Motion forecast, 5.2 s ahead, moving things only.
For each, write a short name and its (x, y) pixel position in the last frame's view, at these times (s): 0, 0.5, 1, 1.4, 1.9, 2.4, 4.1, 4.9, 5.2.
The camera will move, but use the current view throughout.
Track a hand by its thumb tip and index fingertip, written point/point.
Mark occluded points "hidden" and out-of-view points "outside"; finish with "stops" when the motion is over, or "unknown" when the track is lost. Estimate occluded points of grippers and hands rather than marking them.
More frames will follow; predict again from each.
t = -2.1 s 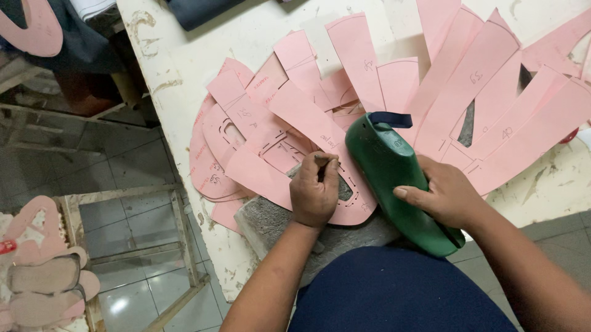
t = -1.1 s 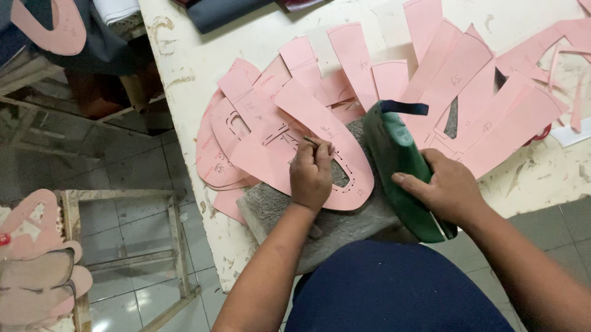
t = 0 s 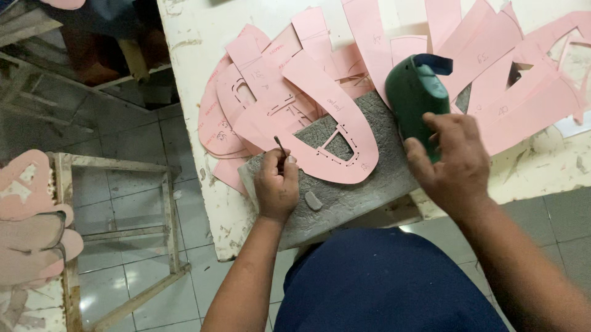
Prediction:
green shoe last: (417, 106) (444, 128) stops
thin metal punch: (280, 147) (254, 153) (276, 149) (282, 148) (286, 150) (289, 151) (299, 130) (339, 103) (352, 95)
pink U-shaped pattern with cutout: (323, 132) (361, 103) (366, 106) (363, 109) (359, 119) (350, 129) (326, 137) stops
left hand: (291, 158)/(288, 154) (272, 155)/(276, 155) (288, 155)/(287, 155) (292, 155)/(289, 153) (297, 155)/(292, 155) (300, 156)/(295, 156) (297, 143)/(296, 137) (346, 163)/(340, 136) (344, 168)/(341, 136)
right hand: (413, 141)/(432, 117) (387, 145)/(385, 145) (382, 151)/(378, 149) (382, 153)/(380, 153) (381, 159)/(380, 160) (380, 165)/(377, 165) (395, 114)/(407, 81) (360, 107)/(360, 102) (358, 124)/(359, 112)

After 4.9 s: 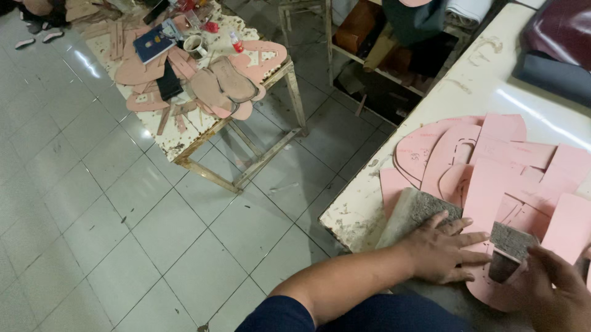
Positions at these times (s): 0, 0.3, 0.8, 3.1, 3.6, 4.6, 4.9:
thin metal punch: (514, 237) (528, 242) (531, 244) (582, 281) (549, 254) outside outside
pink U-shaped pattern with cutout: (506, 254) (506, 254) (506, 254) (506, 254) (494, 235) (519, 144) (519, 144)
left hand: (475, 279)/(491, 258) (468, 280)/(490, 258) (447, 280)/(482, 264) outside (442, 239)/(436, 235) (523, 281)/(519, 277) (532, 323)/(529, 314)
right hand: (531, 258)/(532, 255) (506, 266)/(517, 259) (507, 268)/(522, 256) (522, 321)/(576, 295) (493, 275)/(542, 259) outside outside

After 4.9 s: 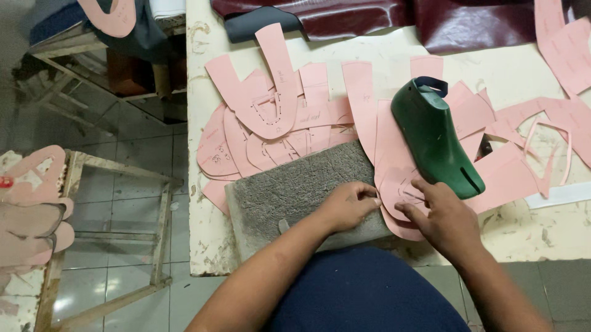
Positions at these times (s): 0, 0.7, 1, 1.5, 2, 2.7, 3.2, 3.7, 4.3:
green shoe last: (433, 138) (426, 142) (457, 160) (432, 167) (418, 165) (413, 168) stops
thin metal punch: (412, 196) (465, 189) (488, 186) hidden hidden (341, 212) (297, 180) stops
pink U-shaped paper pattern: (399, 171) (406, 179) (398, 168) (314, 161) (312, 181) (315, 183) (308, 179) stops
left hand: (379, 203)/(378, 196) (398, 185)/(384, 161) (404, 204)/(380, 165) (290, 186)/(290, 186) (295, 204)/(292, 210) (329, 218)/(337, 209) (310, 184)/(308, 181) (310, 178)/(309, 176) (311, 179)/(311, 179)
right hand: (409, 203)/(421, 183) (425, 173)/(440, 168) (456, 190)/(449, 187) (432, 202)/(432, 192) (420, 200)/(456, 195) (338, 225)/(343, 210) (341, 224)/(344, 198) (340, 221)/(338, 195) (428, 180)/(434, 179)

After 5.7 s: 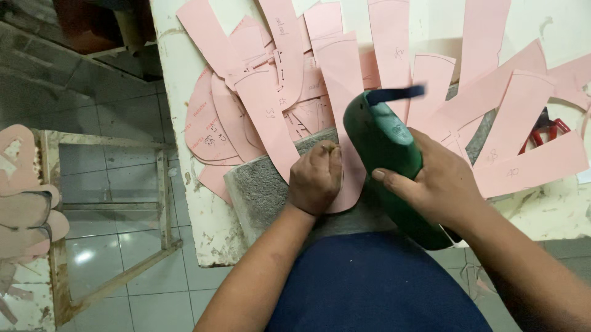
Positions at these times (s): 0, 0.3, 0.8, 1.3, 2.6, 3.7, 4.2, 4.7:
green shoe last: (395, 164) (396, 165) (407, 161) (404, 161) (398, 178) (411, 167) stops
thin metal punch: (330, 148) (315, 148) (326, 159) (325, 160) hidden (319, 164) stops
left hand: (338, 149)/(334, 146) (326, 148)/(327, 147) (333, 159)/(331, 157) (337, 159)/(335, 159) (351, 168)/(349, 157) (332, 163)/(330, 158) (335, 167)/(334, 164) (335, 162)/(335, 160)
right hand: (377, 177)/(394, 138) (380, 180)/(402, 128) (396, 172)/(409, 138) (396, 173)/(409, 139) (397, 204)/(400, 146) (411, 176)/(415, 151) stops

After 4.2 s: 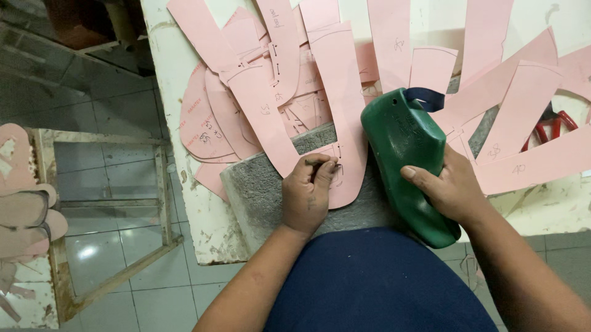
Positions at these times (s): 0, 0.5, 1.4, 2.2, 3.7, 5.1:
green shoe last: (408, 164) (409, 164) (409, 164) (402, 169) (389, 166) (384, 192)
thin metal punch: (319, 163) (315, 160) (325, 163) (344, 165) (323, 163) hidden
left hand: (330, 163)/(329, 160) (330, 158)/(330, 155) (336, 162)/(334, 161) (348, 164)/(345, 159) (335, 163)/(332, 164) (345, 174)/(349, 162)
right hand: (407, 172)/(412, 147) (407, 173)/(412, 148) (408, 172)/(410, 148) (401, 188)/(409, 149) (375, 184)/(400, 133) (385, 220)/(386, 156)

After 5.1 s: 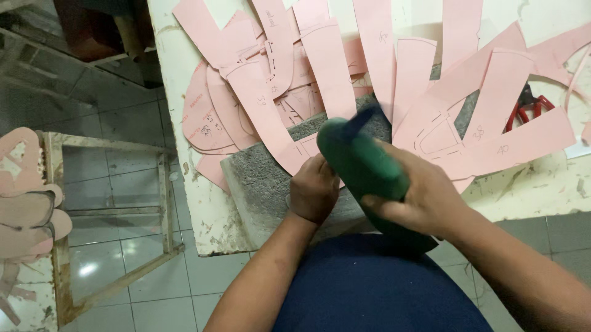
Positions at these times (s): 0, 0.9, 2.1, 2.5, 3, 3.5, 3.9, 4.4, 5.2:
thin metal punch: hidden (313, 161) hidden (316, 160) (308, 166) (309, 167) (308, 167) (312, 166) (300, 155)
left hand: (336, 166)/(339, 153) (326, 161)/(320, 159) (338, 166)/(338, 162) (326, 158)/(325, 158) (317, 164)/(314, 164) (319, 166)/(316, 164) (319, 165)/(316, 165) (324, 166)/(321, 165) (314, 159)/(316, 163)
right hand: (372, 204)/(373, 144) (368, 189)/(382, 143) (380, 211)/(376, 170) (374, 194)/(383, 150) (372, 194)/(388, 148) (372, 194)/(387, 149) (372, 195)/(388, 149) (372, 195)/(384, 151) (369, 196)/(380, 145)

